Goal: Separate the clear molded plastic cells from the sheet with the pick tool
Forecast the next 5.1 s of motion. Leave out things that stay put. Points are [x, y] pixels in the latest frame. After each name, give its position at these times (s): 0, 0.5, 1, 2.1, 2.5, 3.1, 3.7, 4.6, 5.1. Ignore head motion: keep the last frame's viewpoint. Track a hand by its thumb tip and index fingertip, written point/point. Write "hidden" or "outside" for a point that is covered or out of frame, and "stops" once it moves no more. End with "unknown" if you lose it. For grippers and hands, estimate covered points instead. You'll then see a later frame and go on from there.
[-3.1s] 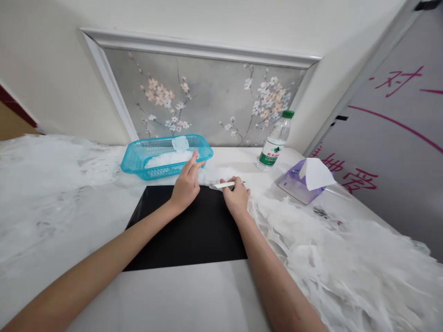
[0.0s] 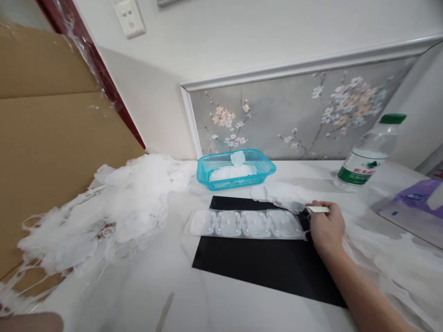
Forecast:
cream-handled pick tool: [318, 209] [318, 209] [279, 222] [286, 224] hidden [298, 210] [241, 223] [232, 237] [231, 239]
clear molded plastic sheet: [246, 224] [246, 224] [228, 220] [228, 212] [228, 202] [244, 235] [250, 247] [256, 245] [257, 246]
right hand: [311, 202]/[314, 205] [311, 202]/[314, 205] [271, 210]/[277, 212] [276, 213]/[285, 215] [378, 199]/outside [280, 187]/[260, 183] [217, 213]/[213, 212] [212, 224]/[210, 222] [212, 224]/[210, 222]

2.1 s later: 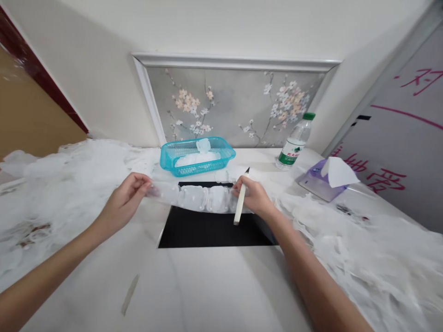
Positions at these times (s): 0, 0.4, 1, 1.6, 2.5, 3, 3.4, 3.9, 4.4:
cream-handled pick tool: [241, 199] [344, 200] [248, 186] [205, 204] [197, 217] [197, 219] [197, 220] [200, 224] [199, 228]
clear molded plastic sheet: [194, 197] [191, 184] [209, 216] [214, 225] [220, 223] stops
left hand: [151, 183]/[151, 184] [108, 146]/[110, 151] [178, 204]/[180, 201] [174, 208]/[180, 195] stops
right hand: [234, 192]/[240, 192] [284, 165]/[313, 172] [235, 168]/[220, 167] [183, 198]/[179, 198] [178, 209]/[176, 208] [178, 209]/[176, 209] [178, 210]/[176, 209] [181, 210]/[179, 213] [179, 210]/[178, 213]

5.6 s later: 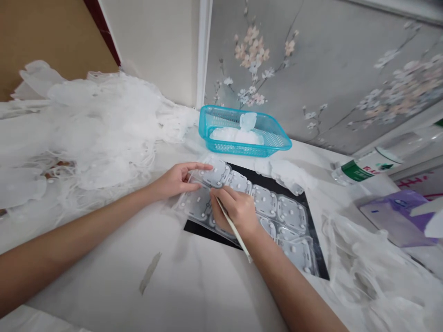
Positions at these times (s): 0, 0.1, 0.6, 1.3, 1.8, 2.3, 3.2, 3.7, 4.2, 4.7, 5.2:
cream-handled pick tool: [233, 227] [231, 227] [230, 225] [228, 220] [227, 212] [232, 214] [263, 195] [224, 214] [381, 175] [301, 192] [268, 214]
clear molded plastic sheet: [245, 217] [245, 217] [244, 217] [244, 216] [245, 216] [243, 217] [240, 218] [242, 218] [243, 217] [241, 215] [227, 216]
clear molded plastic cell: hidden hidden hidden hidden hidden hidden [212, 176] [204, 180] [351, 150] hidden hidden
left hand: [204, 187]/[211, 169] [204, 187]/[212, 170] [203, 187]/[211, 170] [202, 188]/[211, 171] [203, 189]/[212, 172] [201, 188]/[211, 172] [204, 184]/[211, 167] [207, 190]/[213, 168] [207, 193]/[211, 183] [204, 165]/[208, 170] [204, 178]/[206, 180]
right hand: [215, 196]/[211, 198] [215, 196]/[212, 198] [210, 196]/[205, 192] [210, 194]/[206, 191] [211, 191]/[208, 191] [213, 195]/[210, 196] [223, 185]/[222, 185] [211, 193]/[206, 185] [375, 157]/[358, 161] [296, 169]/[292, 167] [253, 181]/[245, 168]

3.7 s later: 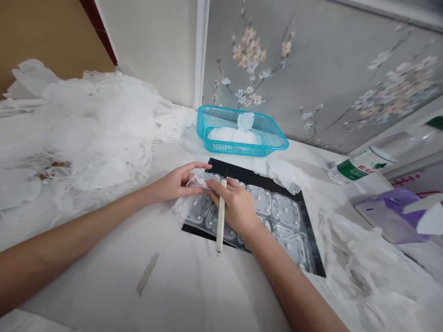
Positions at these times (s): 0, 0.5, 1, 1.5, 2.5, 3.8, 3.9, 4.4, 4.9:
cream-handled pick tool: [221, 214] [375, 174] [298, 191] [265, 213] [265, 206] [249, 223] [249, 224] [249, 237] [248, 243]
clear molded plastic sheet: [239, 218] [241, 216] [239, 215] [225, 216] [225, 218] [224, 220] stops
clear molded plastic cell: [201, 180] [346, 149] hidden hidden hidden hidden hidden hidden hidden
left hand: [205, 190]/[210, 168] [204, 193]/[209, 183] [202, 165]/[205, 170] [202, 178]/[204, 180] [213, 202]/[206, 186] [210, 202]/[219, 185] stops
right hand: [209, 193]/[204, 185] [369, 156]/[353, 160] [293, 168]/[289, 167] [250, 181]/[242, 168] [245, 181]/[238, 187] [221, 208]/[223, 214] [220, 209]/[222, 214] [221, 213]/[220, 219] [220, 215]/[220, 220]

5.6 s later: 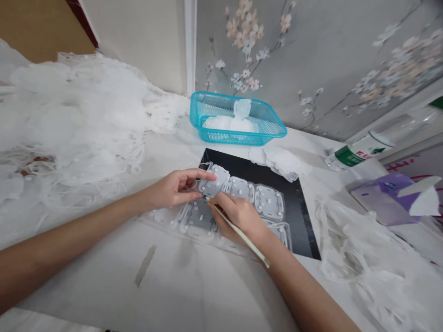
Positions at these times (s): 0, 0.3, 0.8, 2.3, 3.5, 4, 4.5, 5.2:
cream-handled pick tool: [239, 232] [240, 227] [247, 221] [250, 222] [239, 235] [230, 220] [238, 215] [225, 221]
clear molded plastic cell: hidden hidden hidden hidden [212, 175] [203, 186] [210, 185] [207, 181]
left hand: [204, 195]/[217, 180] [205, 193]/[216, 178] [204, 192]/[212, 175] [204, 191]/[212, 174] [203, 189]/[210, 174] [208, 200]/[217, 179] [208, 203]/[220, 177] [208, 197]/[216, 171]
right hand: [213, 205]/[211, 208] [215, 204]/[213, 207] [218, 202]/[218, 206] [220, 202]/[221, 208] [219, 204]/[217, 211] [213, 201]/[208, 189] [228, 183]/[223, 184] [211, 198]/[206, 187]

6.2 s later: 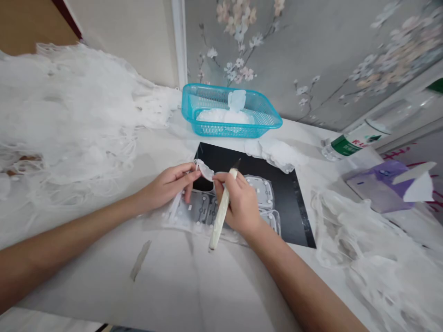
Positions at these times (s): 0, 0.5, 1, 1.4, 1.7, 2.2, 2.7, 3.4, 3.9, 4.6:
cream-handled pick tool: [223, 208] [221, 212] [268, 187] [249, 194] [238, 196] [276, 173] [330, 174] [283, 197] [260, 186] [254, 186]
clear molded plastic cell: [206, 171] [205, 178] [244, 170] [231, 170] [226, 169] [264, 163] [334, 145] hidden hidden hidden
left hand: [201, 174]/[200, 183] [201, 182]/[190, 198] [188, 166]/[178, 181] [186, 165]/[178, 151] [218, 199]/[210, 191] [202, 198]/[196, 202] [193, 200]/[190, 203] [203, 185]/[211, 184] [205, 189]/[211, 185] [203, 193]/[210, 173]
right hand: [219, 184]/[213, 183] [209, 190]/[207, 186] [260, 163]/[255, 173] [233, 167]/[237, 168] [221, 186]/[224, 173] [264, 164]/[266, 153] [334, 157]/[332, 149] [262, 156]/[244, 151] [233, 169]/[234, 178] [217, 190]/[222, 188]

